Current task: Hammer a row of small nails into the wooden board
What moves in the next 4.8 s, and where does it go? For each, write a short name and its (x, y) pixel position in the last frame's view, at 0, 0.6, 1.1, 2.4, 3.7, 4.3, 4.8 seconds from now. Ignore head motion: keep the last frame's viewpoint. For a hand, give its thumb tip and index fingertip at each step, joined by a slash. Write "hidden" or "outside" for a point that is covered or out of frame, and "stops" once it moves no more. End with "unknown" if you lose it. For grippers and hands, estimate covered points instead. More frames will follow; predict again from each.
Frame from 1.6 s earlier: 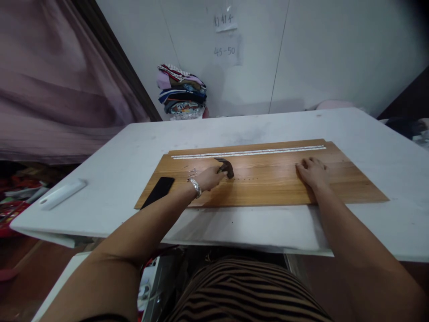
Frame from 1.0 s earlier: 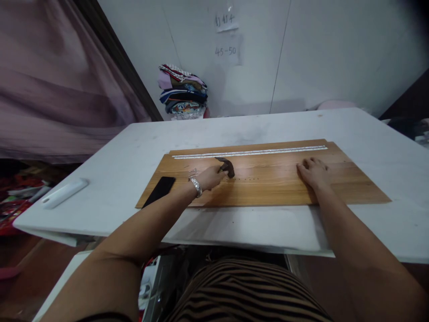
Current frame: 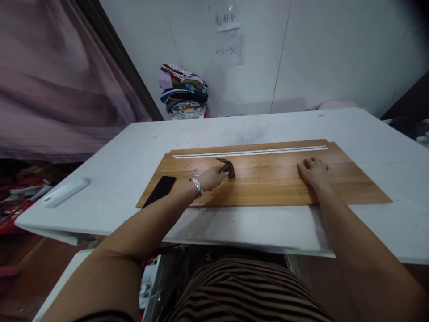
right hand: (300, 164)/(300, 167) (300, 164)/(301, 167) (300, 163)/(300, 167) (300, 163)/(300, 167) (300, 163)/(301, 167) (301, 163)/(302, 167) (295, 163)/(296, 159)

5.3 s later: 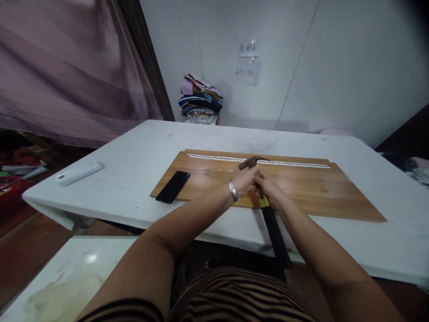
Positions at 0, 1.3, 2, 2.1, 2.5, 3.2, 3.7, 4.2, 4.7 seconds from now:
claw hammer with black and yellow handle: (253, 164) (252, 172) stops
left hand: (265, 166)/(260, 172) (226, 178)/(227, 180) stops
right hand: (246, 174)/(247, 171) (254, 187)/(254, 185) stops

